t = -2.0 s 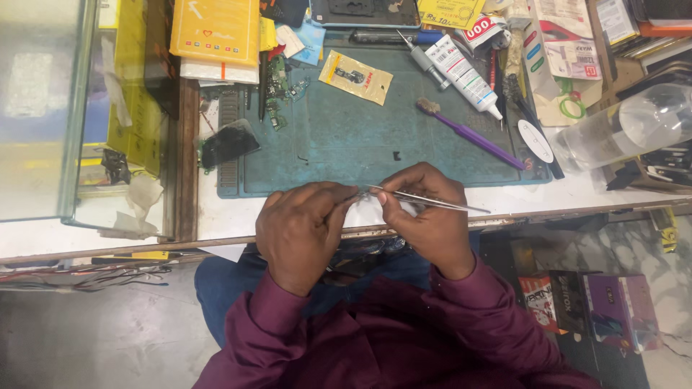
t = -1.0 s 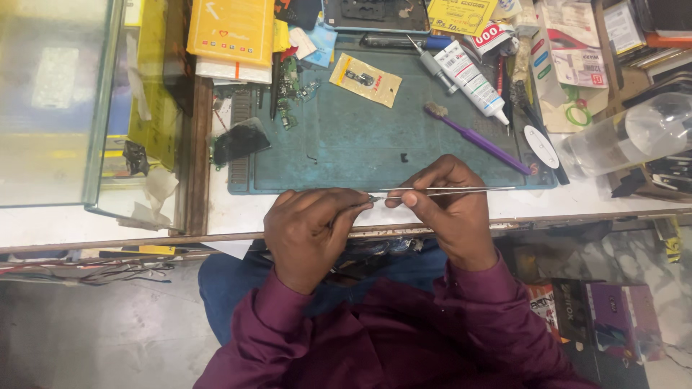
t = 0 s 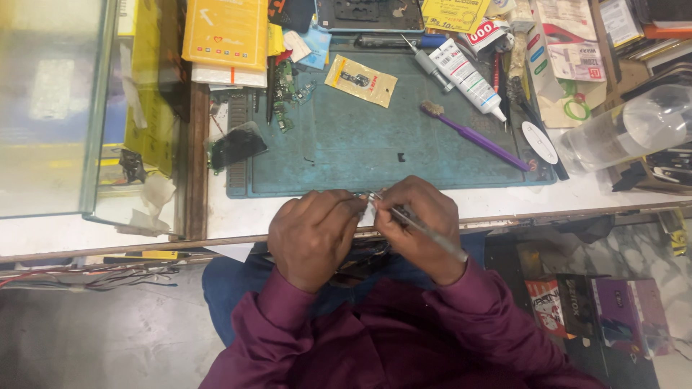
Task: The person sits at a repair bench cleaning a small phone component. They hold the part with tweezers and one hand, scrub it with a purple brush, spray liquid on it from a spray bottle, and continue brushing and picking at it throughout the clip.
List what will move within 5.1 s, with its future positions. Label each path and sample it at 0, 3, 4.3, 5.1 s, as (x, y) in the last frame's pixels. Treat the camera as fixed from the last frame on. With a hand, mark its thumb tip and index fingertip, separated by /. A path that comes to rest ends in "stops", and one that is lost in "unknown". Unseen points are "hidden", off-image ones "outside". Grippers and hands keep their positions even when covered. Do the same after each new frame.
metal tweezers: (419, 228) hidden (424, 188) (435, 198)
small phone circuit board: (362, 197) hidden (355, 194) (347, 204)
left hand: (357, 209)/(359, 202) (364, 192)/(363, 179) (354, 199)/(353, 191) (355, 203)/(352, 195)

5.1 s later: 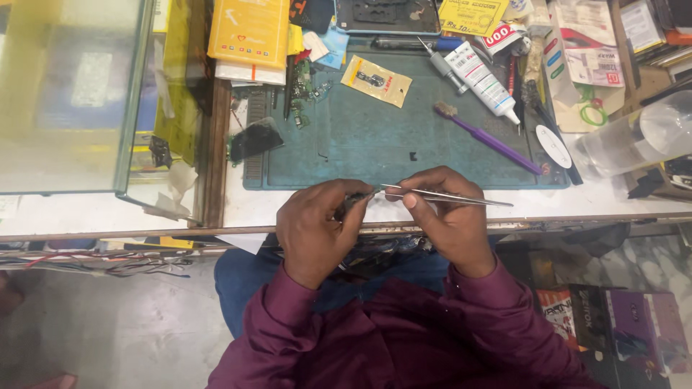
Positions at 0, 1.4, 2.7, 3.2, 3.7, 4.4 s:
metal tweezers: (446, 197) (447, 189) (446, 194) (461, 185) (455, 197) (452, 202)
right hand: (408, 196)/(407, 186) (408, 200)/(412, 192) (402, 197)/(406, 189) (423, 192)/(423, 185) (419, 202)/(417, 191) (413, 203)/(412, 193)

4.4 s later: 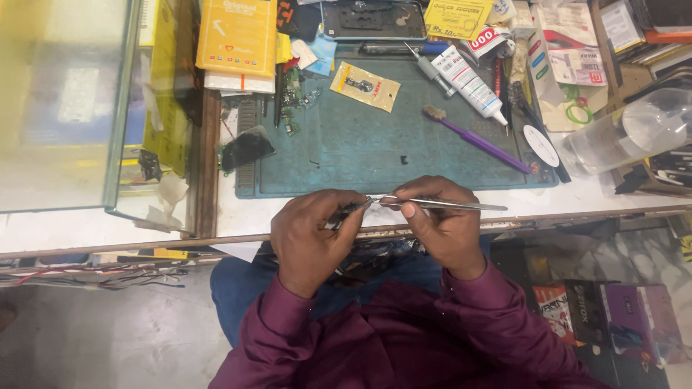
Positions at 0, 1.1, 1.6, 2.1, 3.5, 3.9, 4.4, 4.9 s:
left hand: (362, 208)/(357, 200) (347, 209)/(355, 203) (358, 205)/(356, 201) (355, 206)/(356, 199) (351, 210)/(352, 204) (352, 210)/(351, 206) (342, 207)/(353, 196) (344, 209)/(356, 198)

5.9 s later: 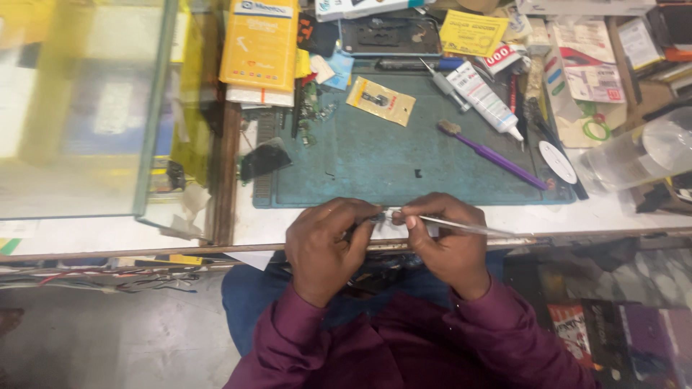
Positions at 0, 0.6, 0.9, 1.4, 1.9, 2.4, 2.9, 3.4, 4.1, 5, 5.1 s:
metal tweezers: (463, 227) (455, 220) (456, 216) (485, 201) (457, 203) (453, 207) (458, 195) (463, 191) (450, 199) stops
small phone circuit board: (375, 218) (374, 218) (371, 223) (363, 221) (366, 226) (374, 230) (368, 225) (382, 200) (369, 207) (377, 204) (379, 207)
left hand: (369, 219)/(373, 210) (368, 215)/(371, 211) (369, 222)/(374, 215) (373, 222)/(370, 214) (376, 225)/(377, 218) (379, 232)/(379, 227) (381, 223)/(379, 217) (379, 203)/(379, 196) (381, 207)/(378, 198) stops
right hand: (409, 215)/(408, 211) (413, 215)/(412, 213) (421, 221)/(416, 218) (478, 201)/(456, 181) (429, 202)/(422, 184) (426, 205)/(419, 195) (437, 194)/(430, 184) (435, 189)/(430, 174) (423, 199)/(424, 194) (415, 203)/(412, 201) (421, 202)/(414, 202)

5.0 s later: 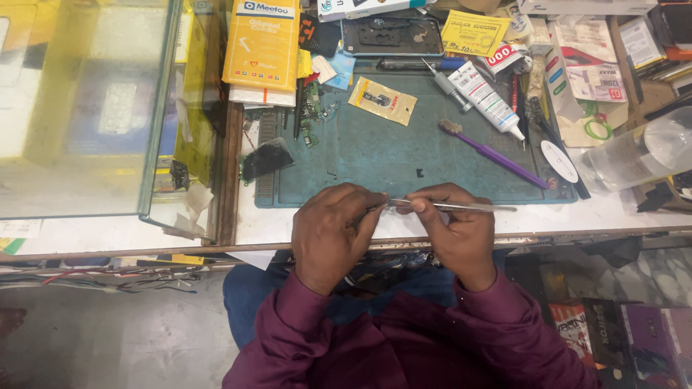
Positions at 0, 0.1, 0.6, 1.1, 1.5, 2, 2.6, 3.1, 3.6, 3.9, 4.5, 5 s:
metal tweezers: (452, 205) (450, 202) (462, 197) (455, 206) (455, 207) (471, 194) (459, 207) (455, 203) (466, 197) (461, 198) (455, 156) (447, 159)
small phone circuit board: (379, 203) (381, 206) (378, 208) (378, 208) (378, 210) (375, 213) (381, 211) (379, 211) (377, 211) (373, 208) (367, 204) (360, 205)
clear spray bottle: (643, 152) (643, 152) (643, 152) (643, 152) (643, 152) (643, 152) (643, 152) (643, 152) (643, 152) (643, 152) (643, 152) (667, 143)
right hand: (417, 202)/(414, 200) (423, 201)/(416, 202) (426, 203)/(429, 191) (412, 209)/(415, 197) (409, 211)/(413, 200) (433, 202)/(441, 190) (411, 209)/(417, 200) (410, 209)/(418, 200) (429, 206)/(437, 197) (424, 202)/(429, 193) (467, 169)/(477, 150) (639, 146)/outside

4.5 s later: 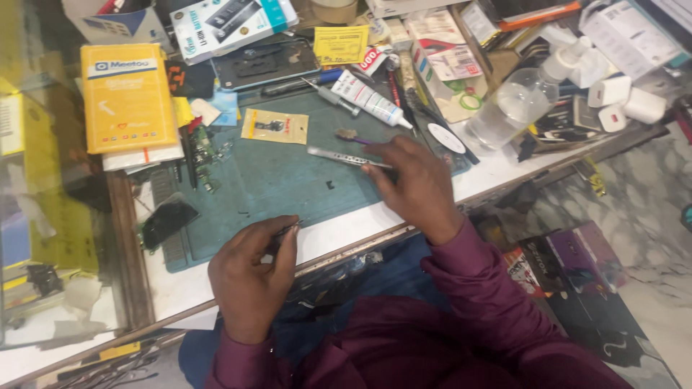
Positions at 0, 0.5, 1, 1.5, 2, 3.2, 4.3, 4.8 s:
small phone circuit board: (284, 232) (277, 235) (285, 246) (313, 266) (311, 260) (277, 225) (264, 242) (254, 237)
clear spray bottle: (517, 106) (518, 100) (393, 265) (365, 292) (362, 293) (519, 107) stops
purple toothbrush: (373, 144) (373, 144) (373, 144) (373, 144) (373, 144) (373, 144) (323, 236) (323, 218)
left hand: (292, 231)/(289, 222) (290, 231)/(286, 224) (300, 233)/(294, 227) (328, 256)/(322, 245) (325, 258)/(319, 242) (292, 223)/(286, 211) (272, 235)/(271, 224) (268, 232)/(268, 227)
right hand: (370, 169)/(372, 150) (499, 109)/(599, 57) (373, 286)/(386, 215) (338, 302)/(335, 231) (337, 300)/(332, 232) (493, 103)/(594, 61) (342, 228)/(333, 219) (332, 213)/(325, 207)

